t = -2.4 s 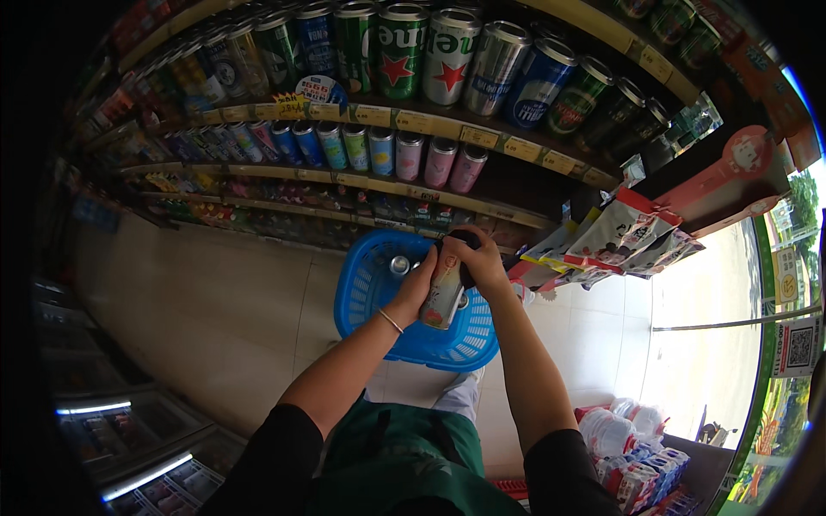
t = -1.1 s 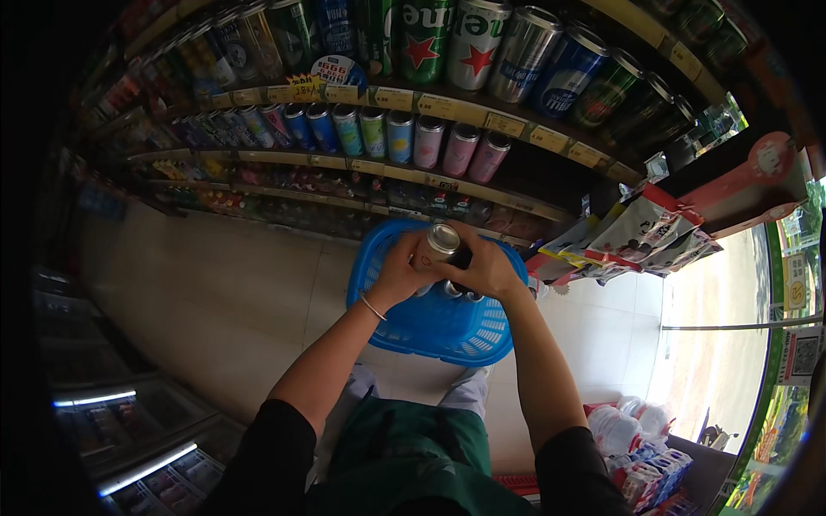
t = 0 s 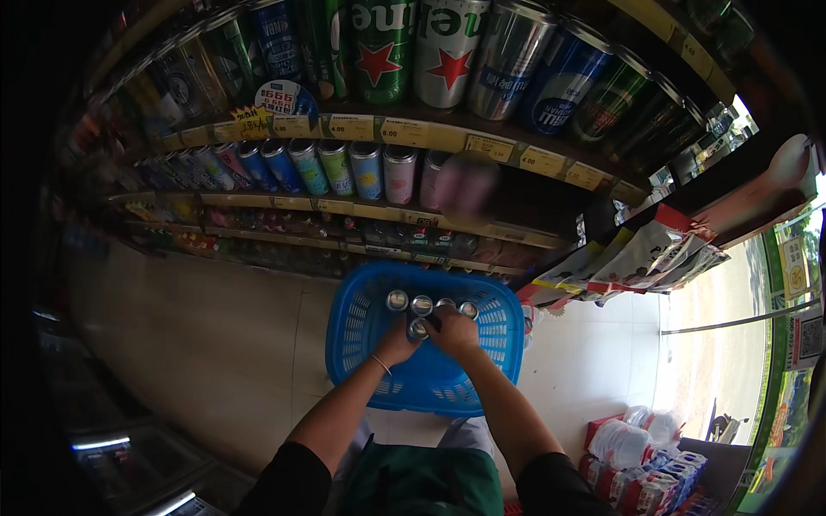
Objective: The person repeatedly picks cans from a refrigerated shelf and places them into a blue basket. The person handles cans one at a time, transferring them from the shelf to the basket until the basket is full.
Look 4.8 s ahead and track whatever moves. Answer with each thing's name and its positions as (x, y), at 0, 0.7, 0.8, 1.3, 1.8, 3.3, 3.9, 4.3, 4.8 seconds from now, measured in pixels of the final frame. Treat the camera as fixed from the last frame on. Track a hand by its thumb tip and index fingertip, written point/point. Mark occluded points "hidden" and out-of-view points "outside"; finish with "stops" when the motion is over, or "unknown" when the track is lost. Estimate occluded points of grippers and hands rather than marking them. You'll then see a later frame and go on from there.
dark wiping cloth: (432, 324) (453, 301) (457, 296) (492, 256) (501, 292) (452, 247) (414, 317) (420, 313) (426, 310)
pink drink can: (471, 187) (477, 198) (484, 194) (461, 271) (451, 276) (445, 336) (396, 316) (393, 325) (398, 323)
left hand: (427, 338)/(418, 309) (464, 243)/(454, 221) (467, 243)/(458, 212) (476, 293)/(462, 249) (468, 305)/(450, 258) (424, 252)/(468, 263) (409, 335)/(395, 296) (395, 343)/(390, 315) (407, 330)/(399, 301)
right hand: (427, 327)/(435, 314) (459, 198)/(485, 188) (467, 205)/(498, 181) (494, 270)/(501, 239) (523, 262)/(512, 250) (457, 240)/(449, 207) (398, 334)/(404, 298) (393, 339)/(397, 314) (414, 308)/(428, 307)

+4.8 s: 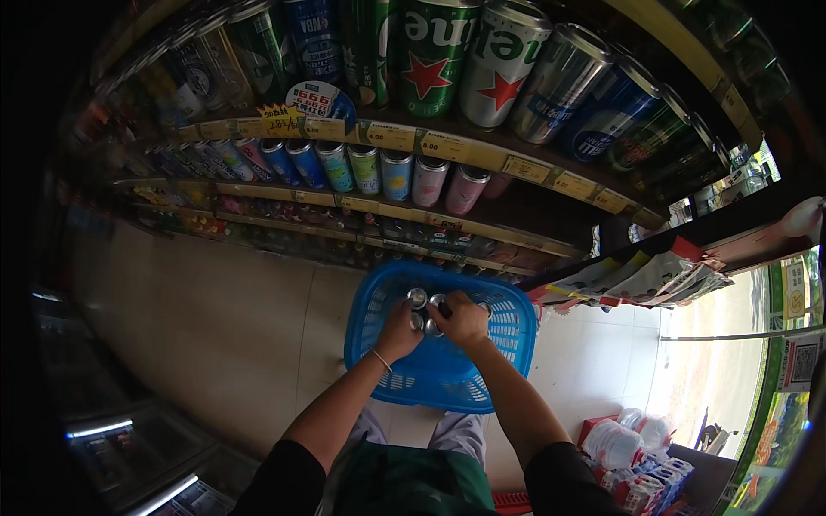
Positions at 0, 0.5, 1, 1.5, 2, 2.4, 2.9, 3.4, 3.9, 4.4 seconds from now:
dark wiping cloth: (443, 310) (479, 284) (529, 246) (509, 289) (500, 285) (453, 304) (489, 248) (450, 304) (497, 290) (479, 313)
pink drink can: (497, 186) (497, 186) (517, 229) (487, 285) (474, 293) (447, 261) (470, 316) (447, 255) (472, 315) (444, 309)
left hand: (422, 328)/(416, 299) (488, 262)/(482, 232) (493, 262)/(484, 218) (507, 305)/(497, 262) (489, 319)/(482, 273) (416, 255)/(459, 257) (458, 262)/(493, 287) (408, 255)/(464, 266) (488, 347)/(483, 302) (467, 340)/(455, 290)
right hand: (432, 308)/(444, 307) (504, 175)/(522, 163) (508, 247)/(531, 207) (513, 296)/(518, 265) (513, 278)/(511, 260) (435, 347)/(436, 300) (483, 246)/(473, 233) (421, 349)/(439, 292) (494, 305)/(471, 275) (474, 330)/(478, 280)

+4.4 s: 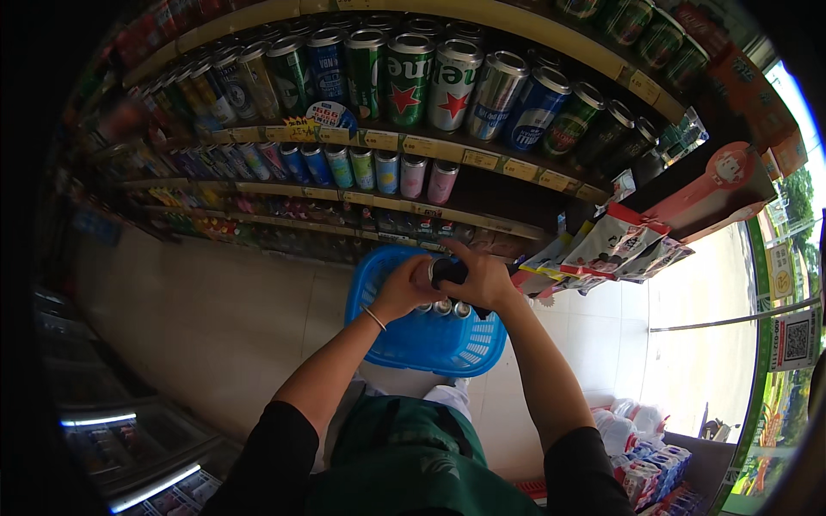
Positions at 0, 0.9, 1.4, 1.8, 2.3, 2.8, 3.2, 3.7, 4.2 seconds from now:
dark wiping cloth: (450, 271) (385, 298) (391, 288) (407, 277) (434, 258) (470, 232) (432, 252) (439, 236) (409, 257)
pink drink can: (425, 273) (380, 296) (385, 284) hidden hidden hidden (387, 283) stops
pink drink can: (441, 182) (441, 182) (441, 182) (441, 182) (446, 185) (429, 234) (420, 252) (431, 249) (420, 218)
left hand: (444, 298)/(433, 259) (383, 317)/(381, 291) (394, 299)/(386, 286) (430, 229)/(424, 215) (432, 232)/(421, 216) (442, 257)/(433, 224) (438, 262)/(426, 234) (443, 266)/(432, 229) (394, 219)/(431, 217)
right hand: (447, 283)/(448, 246) (387, 310)/(389, 286) (394, 293)/(386, 272) (447, 193)/(472, 188) (439, 194)/(461, 174) (460, 233)/(471, 208) (436, 244)/(432, 226) (452, 243)/(441, 223) (409, 275)/(401, 235)

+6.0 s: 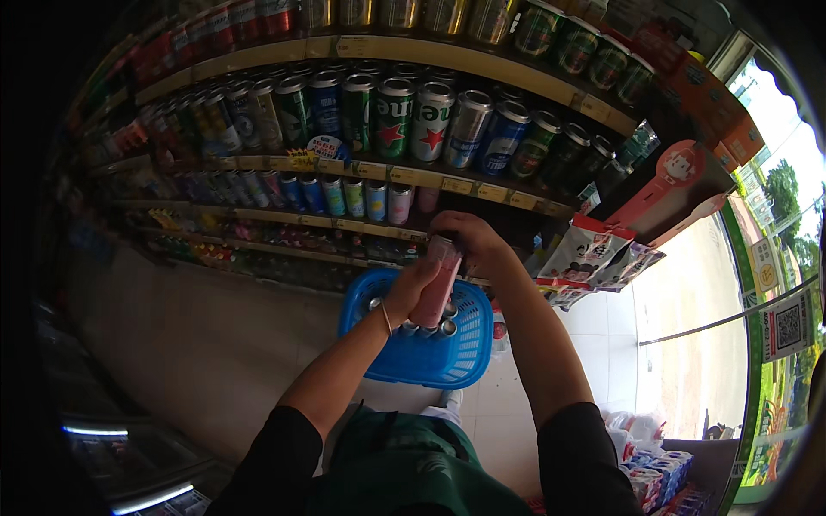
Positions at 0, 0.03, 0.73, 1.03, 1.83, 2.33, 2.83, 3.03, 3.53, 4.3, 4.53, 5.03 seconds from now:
dark wiping cloth: (450, 239) (457, 242) (421, 327) (386, 332) (406, 289) (425, 267) (450, 238) (441, 262) (423, 277) (425, 267) (441, 256) (408, 238)
pink drink can: (435, 283) (436, 282) (401, 311) (373, 319) hidden hidden hidden (372, 318) stops
pink drink can: (427, 200) (427, 200) (427, 200) (427, 200) (427, 200) (427, 200) (436, 226) (421, 247) (409, 284) (410, 278) (403, 275) (411, 290)
left hand: (432, 257)/(448, 267) (434, 261)/(449, 268) (411, 336)/(403, 305) (374, 333)/(369, 327) (385, 316)/(374, 297) (425, 246)/(418, 232) (427, 257)/(415, 226) (428, 275)/(422, 243) (421, 293)/(415, 265) (422, 295)/(413, 264) (402, 268)/(405, 259) (393, 256)/(425, 264)
right hand: (434, 225)/(431, 227) (440, 223)/(436, 225) (402, 331)/(408, 305) (378, 338)/(381, 315) (398, 291)/(405, 276) (427, 193)/(442, 181) (433, 244)/(446, 211) (427, 264)/(437, 228) (420, 277)/(417, 243) (423, 257)/(421, 235) (442, 247)/(441, 233) (404, 228)/(410, 214)

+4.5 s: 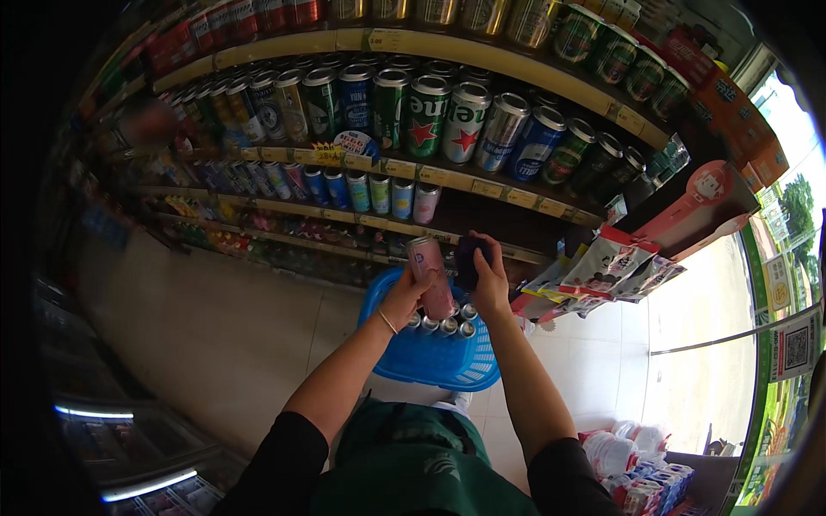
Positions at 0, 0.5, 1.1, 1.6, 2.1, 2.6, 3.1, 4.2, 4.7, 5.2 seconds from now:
dark wiping cloth: (470, 259) (438, 240) (466, 249) (413, 322) (485, 286) (432, 348) (404, 344) (436, 226) (429, 267) (470, 247)
pink drink can: (431, 277) (440, 293) (439, 291) (425, 263) (437, 290) (418, 327) (405, 341) (403, 334) stops
pale pink drink can: (425, 204) (425, 204) (425, 204) (425, 204) (425, 204) (425, 204) (425, 204) (423, 215) (418, 271) (435, 269)
left hand: (430, 269)/(432, 260) (421, 257)/(453, 267) (451, 281)/(450, 263) (402, 251)/(434, 257) (442, 285)/(443, 267) (414, 343)/(406, 317) (408, 351)/(403, 332) (420, 244)/(405, 214) (426, 287)/(420, 253) (446, 294)/(437, 258)
right hand: (471, 251)/(471, 236) (435, 229)/(440, 214) (468, 247)/(454, 216) (408, 327)/(395, 293) (475, 264)/(464, 261) (413, 341)/(420, 315) (407, 347)/(407, 334) (420, 228)/(437, 200) (426, 261)/(429, 231) (472, 233)/(479, 225)

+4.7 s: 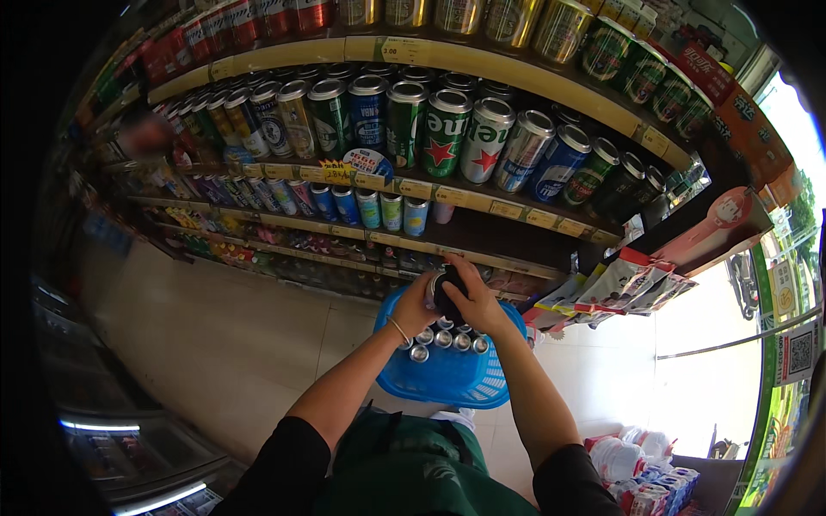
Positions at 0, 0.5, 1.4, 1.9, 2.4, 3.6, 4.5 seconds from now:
dark wiping cloth: (450, 293) (492, 271) (468, 248) (440, 271) (487, 257) (491, 302) (435, 360)
pale pink drink can: (436, 293) (455, 295) (451, 312) (432, 296) (437, 294) (450, 305) (433, 359)
left hand: (445, 310)/(438, 275) (467, 318)/(458, 281) (441, 267)/(466, 279) (423, 272)/(444, 265) (450, 303)/(443, 269) (459, 324)/(450, 290) (433, 383)/(429, 353)
right hand: (447, 287)/(451, 255) (495, 258)/(501, 248) (457, 251)/(460, 234) (413, 308)/(454, 265) (482, 275)/(481, 273) (500, 292)/(493, 280) (434, 368)/(442, 351)

